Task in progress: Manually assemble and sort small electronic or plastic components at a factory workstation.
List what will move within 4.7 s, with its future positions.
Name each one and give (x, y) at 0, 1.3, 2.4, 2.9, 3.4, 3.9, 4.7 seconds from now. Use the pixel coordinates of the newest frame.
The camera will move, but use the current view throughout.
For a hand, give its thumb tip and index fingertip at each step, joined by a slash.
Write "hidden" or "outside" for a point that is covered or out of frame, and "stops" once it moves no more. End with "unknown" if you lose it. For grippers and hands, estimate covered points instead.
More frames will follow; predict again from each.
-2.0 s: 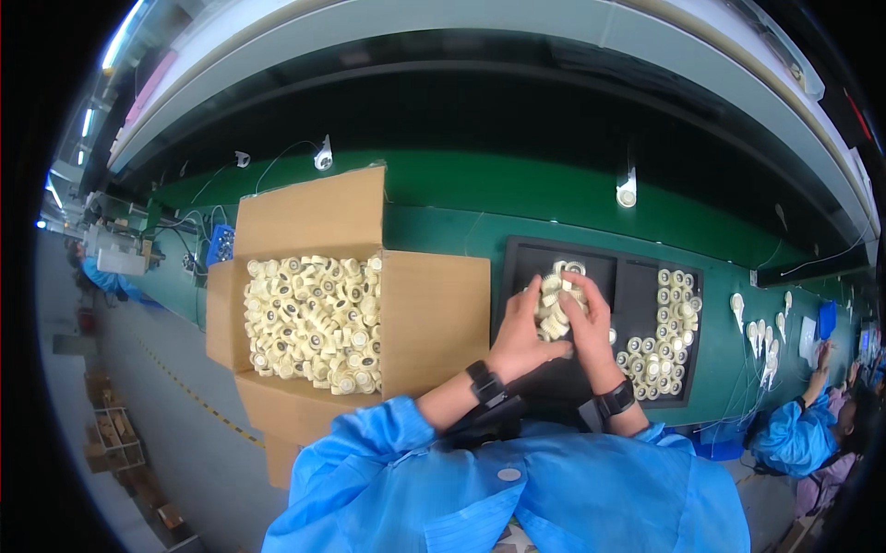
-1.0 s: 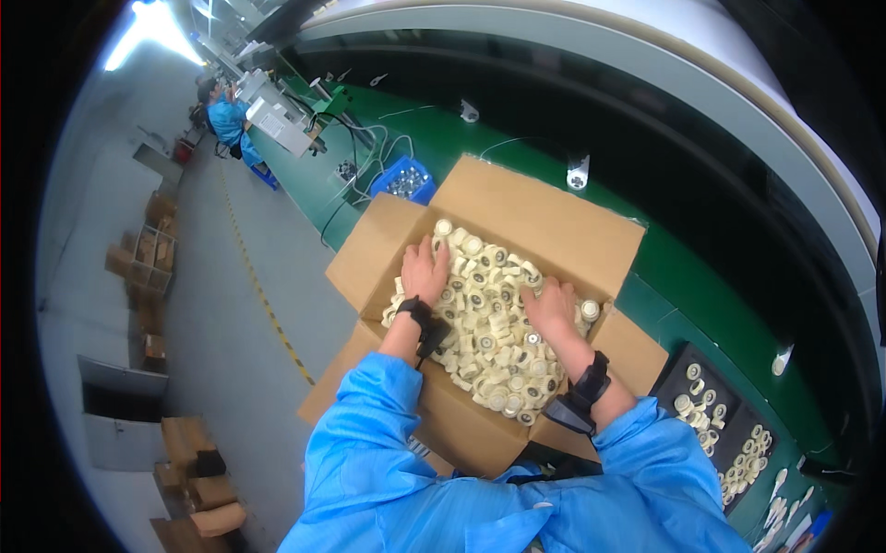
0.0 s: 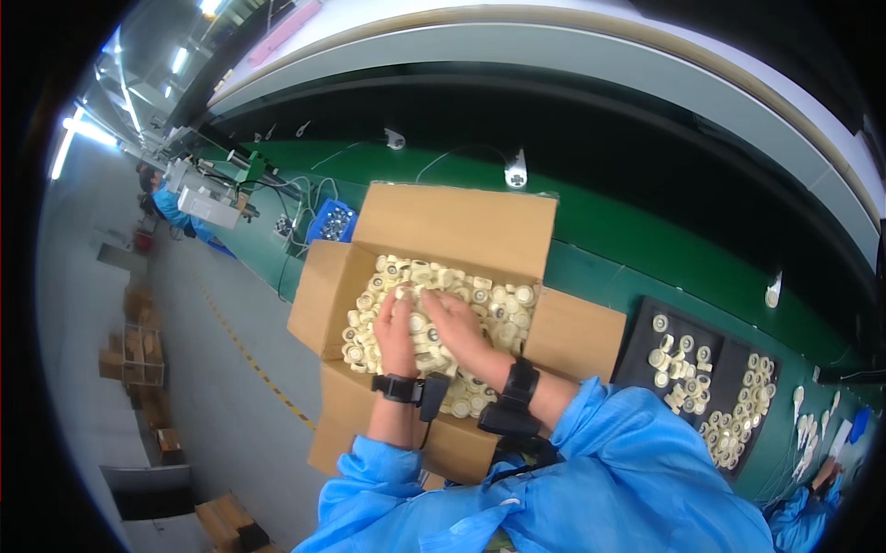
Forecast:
handful of cream plastic gears: (422, 328) (676, 387) hidden hidden hidden hidden hidden
handful of cream plastic gears: hidden hidden (441, 356) (449, 352) (454, 355) (444, 328) (695, 394)
left hand: (407, 296)/(408, 283) (595, 382)/(587, 346) (449, 399)/(410, 328) (465, 398)/(417, 325) (471, 391)/(414, 326) (470, 351)/(418, 311) (688, 423)/(696, 370)
right hand: (425, 293)/(423, 294) (717, 391)/(726, 370) (450, 342)/(467, 316) (443, 349)/(464, 316) (440, 345)/(457, 322) (436, 312)/(436, 310) (709, 385)/(709, 366)

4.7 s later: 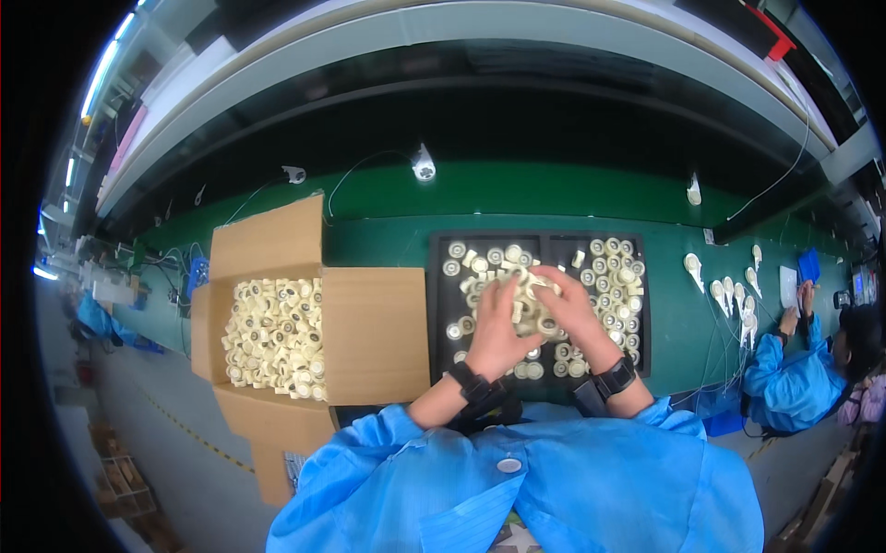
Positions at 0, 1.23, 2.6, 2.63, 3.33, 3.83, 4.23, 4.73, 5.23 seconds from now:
white plastic housing with wire: (424, 167) (450, 154) (547, 321) (544, 323) (510, 113) (477, 154) (497, 163) stops
white plastic housing with wire: (293, 174) (293, 174) (293, 174) (293, 174) (293, 174) (293, 174) (387, 165) (423, 132) (562, 294)
cream plastic gear: hidden hidden (564, 323) (561, 325) (502, 116) (498, 154) (497, 167) stops
cream plastic gear: hidden hidden hidden hidden hidden (564, 278) (567, 284) (594, 223) (590, 290)
left hand: (532, 335)/(507, 279) (454, 170)/(434, 160) (559, 350)/(555, 299) (556, 355)/(554, 302) (522, 129)/(509, 100) (477, 161)/(460, 150) (409, 167)/(374, 175) (436, 143)/(422, 134) (569, 324)/(555, 279)
right hand: (534, 289)/(530, 271) (573, 264)/(565, 247) (571, 348)/(566, 305) (569, 354)/(564, 311) (630, 206)/(632, 171) (565, 284)/(566, 270) (570, 293)/(564, 277) (606, 230)/(590, 213) (585, 306)/(577, 270)

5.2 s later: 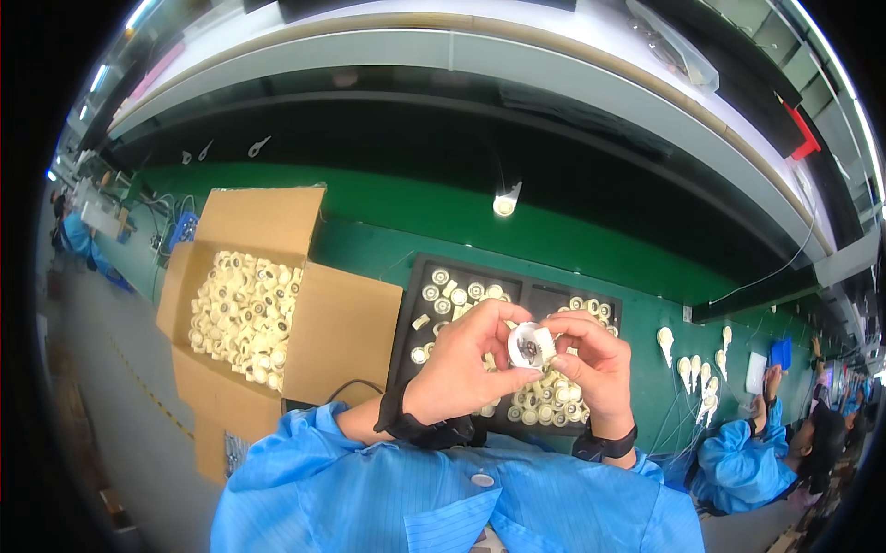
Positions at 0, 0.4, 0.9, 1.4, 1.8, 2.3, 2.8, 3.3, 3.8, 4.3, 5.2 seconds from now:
small handful of cream gears: hidden hidden hidden hidden hidden hidden (283, 319) (368, 334) hidden hidden hidden
white plastic housing with wire: (529, 346) (507, 371) (506, 385) (410, 106) (445, 186) (584, 224) stops
white plastic housing with wire: (256, 148) (256, 148) (256, 148) (256, 148) (256, 148) (256, 148) (256, 148) (256, 148) (256, 148) (320, 156) (461, 186)
cream plastic gear: (558, 346) (539, 353) (527, 378) (416, 110) (497, 160) (585, 229) stops
cream plastic gear: hidden hidden hidden hidden (518, 328) (510, 323) (516, 333) (528, 336) (528, 337) (534, 319) (545, 293)
left hand: (531, 374)/(526, 327) (532, 386)/(523, 339) (525, 405)/(532, 347) (435, 123)/(409, 107) (459, 214)/(450, 198) (395, 300)/(386, 282) (293, 325)/(287, 315) (383, 349)/(382, 336) (358, 238)/(353, 221) (328, 141)/(322, 133) (450, 196)/(452, 170)
right hand: (550, 359)/(549, 323) (543, 370)/(539, 336) (531, 395)/(527, 363) (535, 336)/(536, 317) (519, 341)/(522, 321) (505, 340)/(504, 318) (510, 348)/(508, 324) (525, 346)/(525, 326) (523, 347)/(523, 327) (535, 334)/(537, 318) (547, 308)/(547, 274)

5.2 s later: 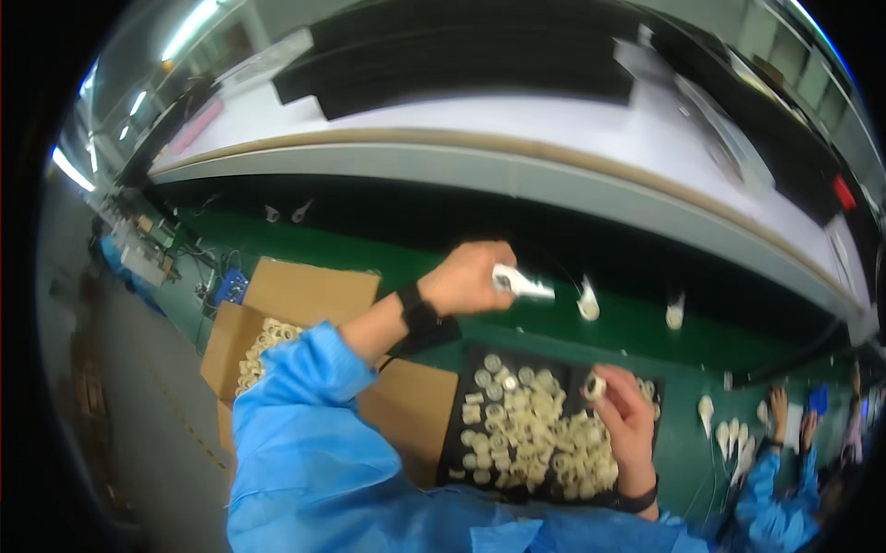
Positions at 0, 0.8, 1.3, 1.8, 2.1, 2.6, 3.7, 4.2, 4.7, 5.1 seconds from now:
white plastic housing with wire: (516, 282) (555, 460) (549, 439) (475, 218) (495, 272) (643, 309) stops
white plastic housing with wire: (300, 213) (300, 213) (300, 213) (300, 213) (300, 213) (300, 213) (300, 213) (354, 246) (511, 336) (561, 475)
cream plastic gear: (594, 387) (569, 458) (561, 443) (602, 385) (620, 355) (642, 314) stops
cream plastic gear: hidden hidden hidden hidden (581, 409) (574, 409) (552, 415) (549, 403) (581, 399) (573, 446)
left hand: (506, 293)/(507, 264) (562, 488)/(559, 449) (553, 466)/(562, 428) (482, 225)/(463, 208) (499, 283)/(477, 264) (569, 429)/(572, 392) (350, 224)/(341, 217) (390, 228)/(385, 217) (504, 348)/(513, 309) (557, 477)/(558, 434)
right hand: (595, 404)/(598, 372) (577, 476)/(575, 452) (577, 463)/(577, 438) (578, 413)/(577, 396) (577, 418)/(579, 403) (588, 414)/(588, 400) (547, 424)/(552, 403) (543, 405)/(547, 385) (577, 417)/(585, 385) (574, 468)/(580, 437)

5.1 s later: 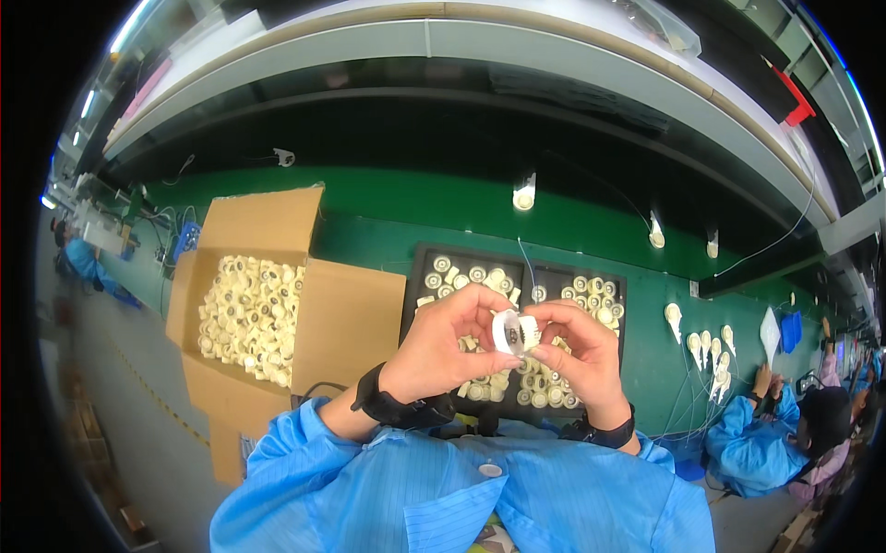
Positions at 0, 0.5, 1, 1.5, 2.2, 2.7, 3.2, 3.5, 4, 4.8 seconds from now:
white plastic housing with wire: (508, 333) (513, 356) (503, 377) (518, 358) (516, 392) (415, 72) (529, 180) stops
white plastic housing with wire: (284, 158) (284, 158) (284, 158) (284, 158) (284, 158) (284, 158) (284, 158) (359, 142) (476, 132) (530, 355)
cream plastic gear: (529, 332) (534, 349) (521, 376) (548, 350) (529, 392) (415, 69) (536, 186) stops
cream plastic gear: hidden hidden hidden hidden hidden hidden (567, 298) (568, 303) (587, 290) (559, 352)
left hand: (514, 363)/(508, 313) (521, 382)/(516, 337) (502, 403)/(514, 361) (516, 384)/(516, 336) (505, 418)/(518, 370) (434, 82)/(415, 70) (419, 151)/(397, 150) (364, 165)/(343, 173) (482, 182)/(472, 153) (543, 382)/(544, 326)
right hand: (532, 351)/(532, 313) (533, 370)/(529, 333) (522, 397)/(514, 363) (543, 372)/(539, 331) (520, 420)/(516, 381) (565, 296)/(565, 278) (560, 307)/(568, 287) (565, 311)/(569, 283) (577, 304)/(591, 270) (562, 374)/(564, 334)

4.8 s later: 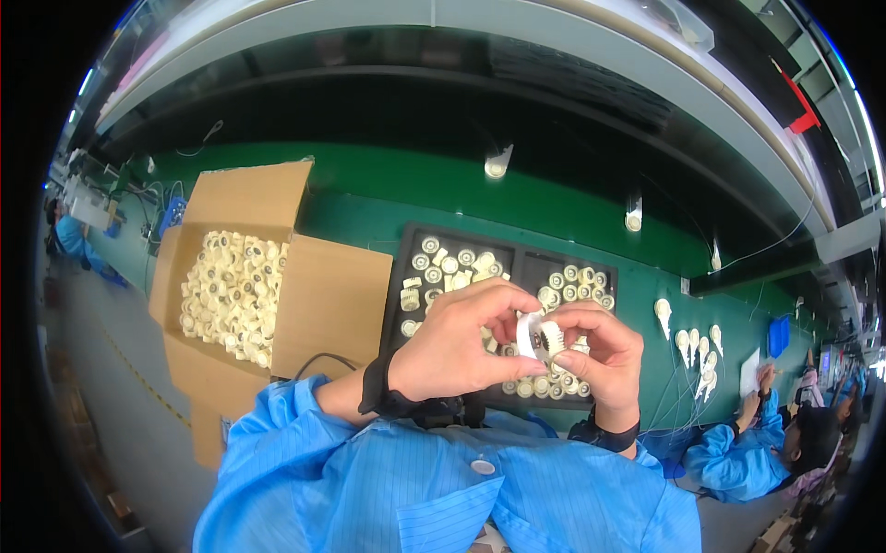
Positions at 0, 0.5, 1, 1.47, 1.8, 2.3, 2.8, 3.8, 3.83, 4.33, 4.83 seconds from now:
small handful of cream gears: hidden hidden hidden hidden hidden hidden hidden (261, 267) (266, 263) (255, 258) (442, 305)
white plastic housing with wire: (530, 337) (527, 337) (427, 87) (379, 130) (392, 131) (426, 135) stops
cream plastic gear: (551, 339) (544, 345) (420, 103) (422, 116) (424, 125) (427, 139) stops
cream plastic gear: hidden hidden hidden (533, 332) (557, 311) (523, 306) (503, 300) (453, 292) (453, 294) (477, 291) (503, 295)
left hand: (534, 370)/(538, 310) (536, 376)/(544, 318) (430, 120)/(419, 89) (390, 137)/(373, 135) (417, 139)/(394, 125) (330, 261)/(318, 246) (187, 214)/(184, 217) (281, 281)/(256, 251) (283, 280)/(261, 250) (262, 273)/(249, 257) (445, 326)/(437, 289)
right hand: (554, 362)/(558, 320) (544, 368)/(551, 325) (579, 299)/(578, 286) (526, 344)/(532, 323) (553, 320)/(555, 307) (527, 316)/(526, 287) (504, 308)/(502, 283) (448, 308)/(446, 282) (449, 311)/(448, 284) (471, 307)/(472, 282) (502, 307)/(501, 286)

